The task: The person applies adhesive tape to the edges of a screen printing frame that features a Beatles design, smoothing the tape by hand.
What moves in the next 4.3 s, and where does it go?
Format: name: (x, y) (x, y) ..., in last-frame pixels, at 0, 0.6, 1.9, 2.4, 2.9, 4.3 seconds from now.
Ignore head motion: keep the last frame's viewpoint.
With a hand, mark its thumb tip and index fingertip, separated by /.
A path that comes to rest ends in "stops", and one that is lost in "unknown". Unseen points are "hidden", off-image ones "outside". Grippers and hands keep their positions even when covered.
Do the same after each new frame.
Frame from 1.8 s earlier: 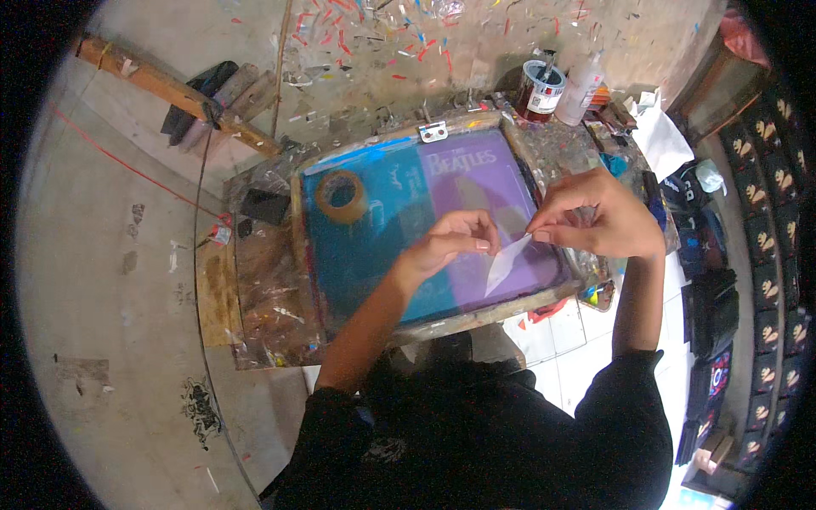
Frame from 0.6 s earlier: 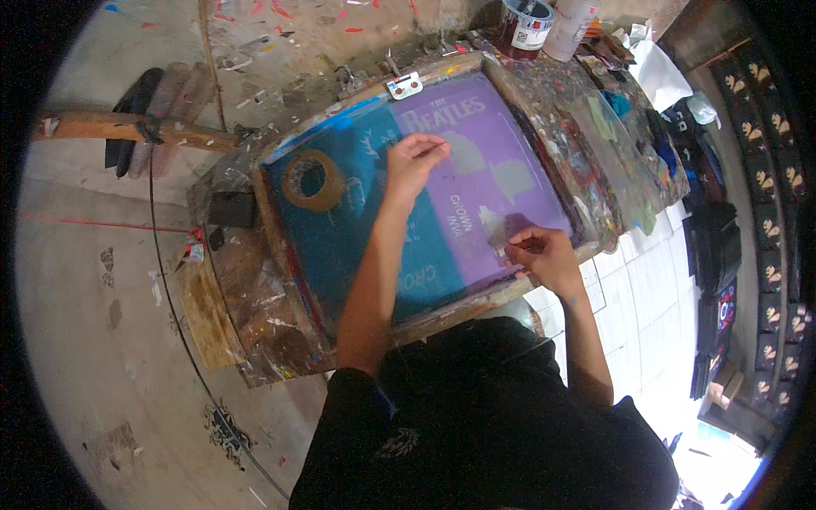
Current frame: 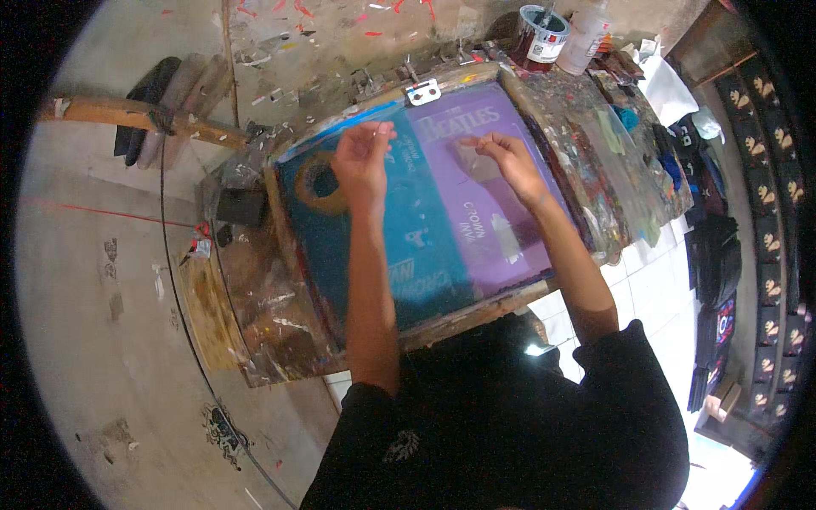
strip of clear tape: (430, 140) (410, 153) (422, 200) (553, 217) (501, 195) (490, 216)
left hand: (388, 129)/(383, 128) (352, 119)/(339, 115) (391, 174)/(378, 172) (534, 176)/(525, 163) (478, 121)/(467, 113) (466, 159)/(459, 155)
right hand: (480, 145)/(469, 146) (477, 198)/(461, 191) (649, 265)/(648, 260) (599, 244)/(612, 204) (528, 255)/(526, 247) (517, 268)/(530, 254)

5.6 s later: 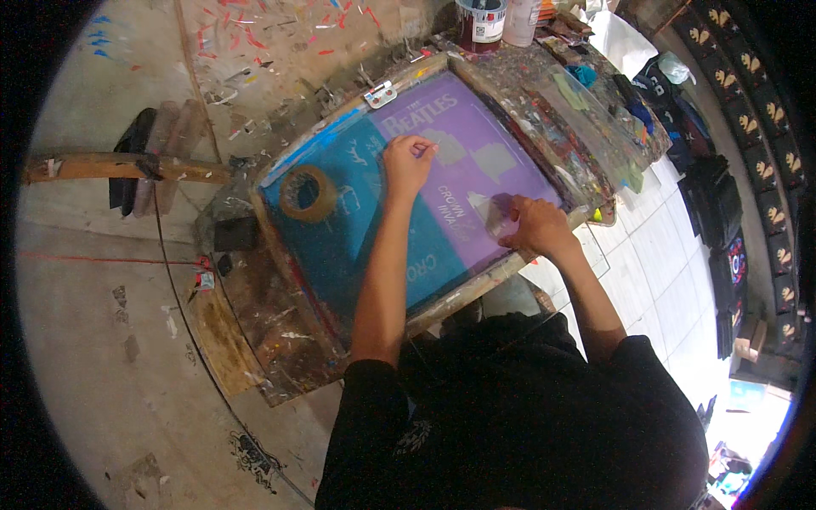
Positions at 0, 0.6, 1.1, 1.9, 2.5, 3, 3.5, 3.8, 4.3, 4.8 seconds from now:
roll of clear tan packing tape: (307, 194) (307, 194) (307, 194) (305, 194) (335, 328) (297, 421) (330, 508) (286, 341) (310, 199) (312, 203)
strip of clear tape: hidden hidden hidden hidden (359, 223) (569, 322) (636, 385) (542, 231) (523, 189) (508, 184)
left hand: (436, 147)/(428, 145) (442, 156)/(437, 142) (468, 166)/(445, 139) (334, 213)/(317, 203) (344, 301)/(329, 304) (412, 457)/(396, 466) outside (371, 350)/(354, 329) (348, 192)/(316, 178) (454, 190)/(450, 185)
right hand: (504, 243)/(517, 219) (506, 239)/(511, 229) (495, 261)/(498, 253) (341, 173)/(320, 161) (387, 146)/(386, 149) (654, 150)/(656, 144) (688, 210)/(685, 194) (586, 201)/(579, 196) (576, 171)/(568, 163) (565, 176)/(557, 170)

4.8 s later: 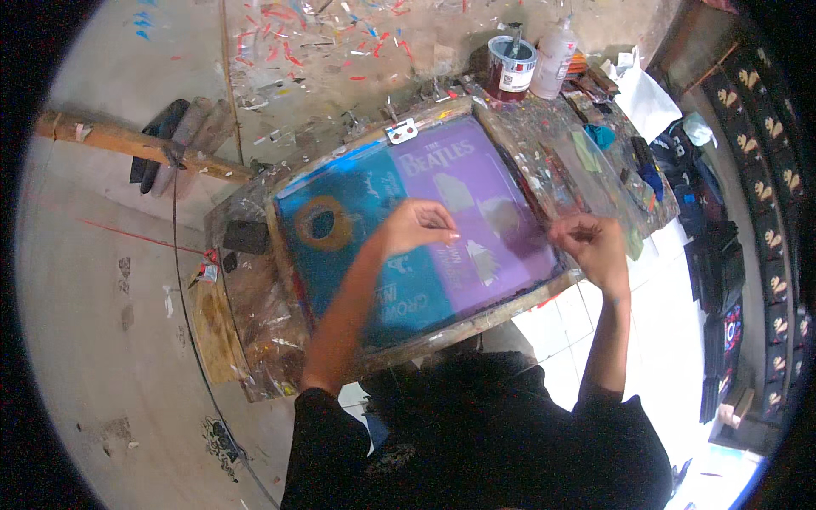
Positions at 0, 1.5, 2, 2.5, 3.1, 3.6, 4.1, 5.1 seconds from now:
roll of clear tan packing tape: (323, 224) (323, 224) (323, 224) (323, 224) (323, 224) (323, 224) (319, 226) (326, 464)
strip of clear tape: (505, 240) (487, 243) (486, 245) (488, 236) (486, 246) (481, 231) hidden hidden
left hand: (455, 236)/(453, 230) (460, 200)/(456, 194) (459, 202)/(455, 192) (461, 192)/(454, 173) (488, 225)/(469, 192) (462, 192)/(443, 165) (339, 245)/(329, 231) outside
right hand: (562, 239)/(555, 232) (513, 287)/(529, 266) (513, 287)/(528, 262) (526, 282)/(540, 266) (495, 294)/(501, 283) (494, 270)/(506, 265) (349, 211)/(332, 191) (691, 357)/(691, 350)

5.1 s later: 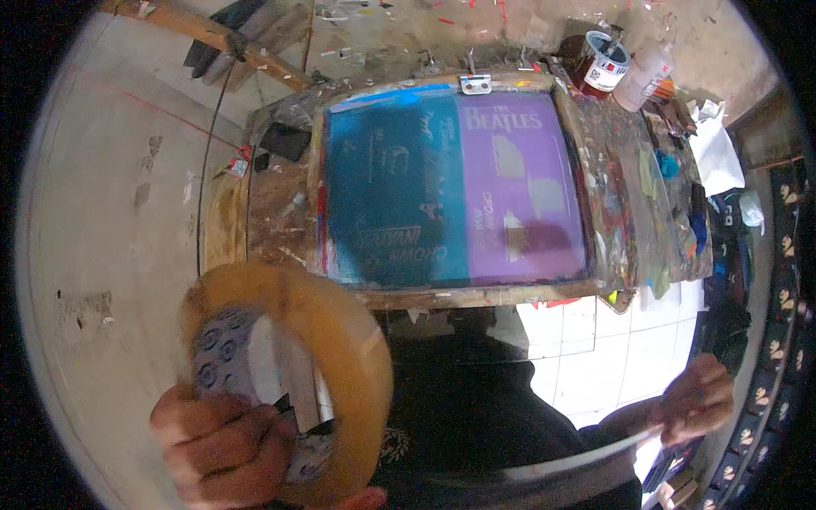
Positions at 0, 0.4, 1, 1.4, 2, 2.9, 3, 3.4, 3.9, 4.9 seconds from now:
roll of clear tan packing tape: (287, 385) (250, 412) (366, 158) (380, 172) stops
strip of clear tape: (535, 474) (529, 492) (534, 293) (485, 275) stops
left hand: (344, 499)/(353, 498) outside (401, 172)/(400, 162) (460, 266)/(466, 223) (435, 281)/(441, 274) (438, 282)/(434, 275) (440, 278)/(435, 275) (444, 277)/(436, 274) (442, 276)/(434, 273) (432, 283)/(412, 265)
right hand: (678, 419)/(680, 413) (676, 392)/(673, 385) (578, 293)/(577, 288) (525, 280)/(520, 271) (529, 282)/(521, 271) (535, 274)/(536, 269) (535, 272)/(536, 268) (531, 274)/(534, 269) (531, 273)/(536, 268) (532, 275)/(543, 253)

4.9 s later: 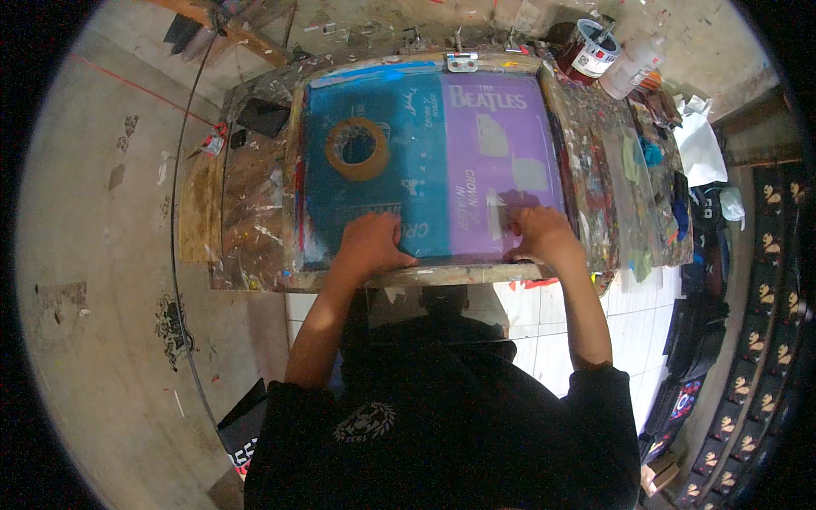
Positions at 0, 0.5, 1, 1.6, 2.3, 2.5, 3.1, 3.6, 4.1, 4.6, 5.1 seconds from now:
roll of clear tan packing tape: (357, 149) (357, 149) (357, 149) (357, 149) (357, 149) (356, 149) (346, 267) (281, 417) (264, 410) (335, 114) (344, 125)
strip of clear tape: hidden hidden hidden hidden hidden hidden (455, 273) (565, 465) (543, 274) (533, 202) (486, 140)
left hand: (411, 262)/(389, 244) (454, 276)/(443, 265) (453, 293)/(452, 266) (447, 292)/(446, 258) (410, 201)/(393, 176) (376, 181)/(364, 162) (383, 276)/(363, 254) outside outside (365, 119)/(363, 109) (428, 160)/(420, 124)
right hand: (512, 254)/(523, 232) (492, 268)/(491, 254) (471, 293)/(470, 265) (475, 288)/(483, 254) (429, 158)/(427, 128) (405, 149)/(398, 127) (525, 264)/(526, 263) (662, 395)/(684, 379) (586, 286)/(590, 283) (573, 207)/(567, 200) (521, 152)/(515, 146)

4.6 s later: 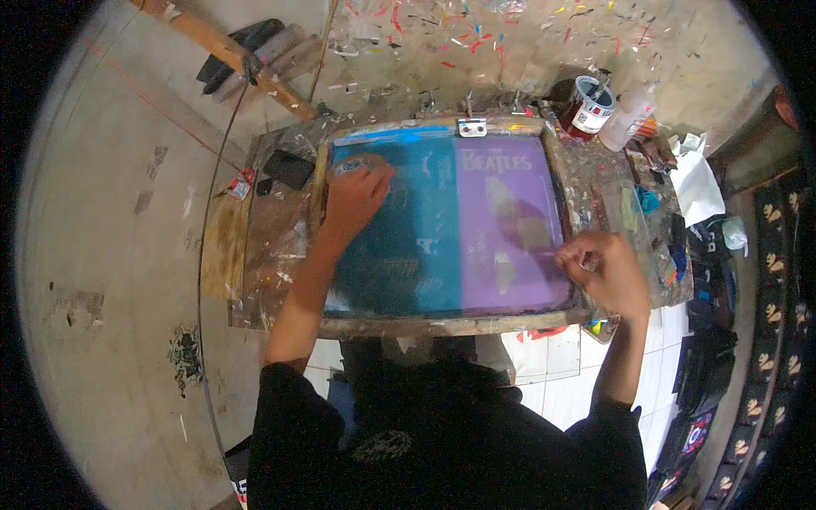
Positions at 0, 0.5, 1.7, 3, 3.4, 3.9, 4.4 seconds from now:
strip of clear tape: (535, 259) (495, 204) (475, 214) stops
left hand: (388, 181)/(386, 172) (444, 221)/(437, 188) (436, 223)/(431, 221) (434, 220)/(425, 204) stops
right hand: (571, 262)/(566, 256) (526, 214)/(521, 209) (516, 220)/(508, 211) (515, 223)/(514, 214) (513, 223)/(514, 213) (512, 222)/(515, 210) (513, 223)/(516, 219)

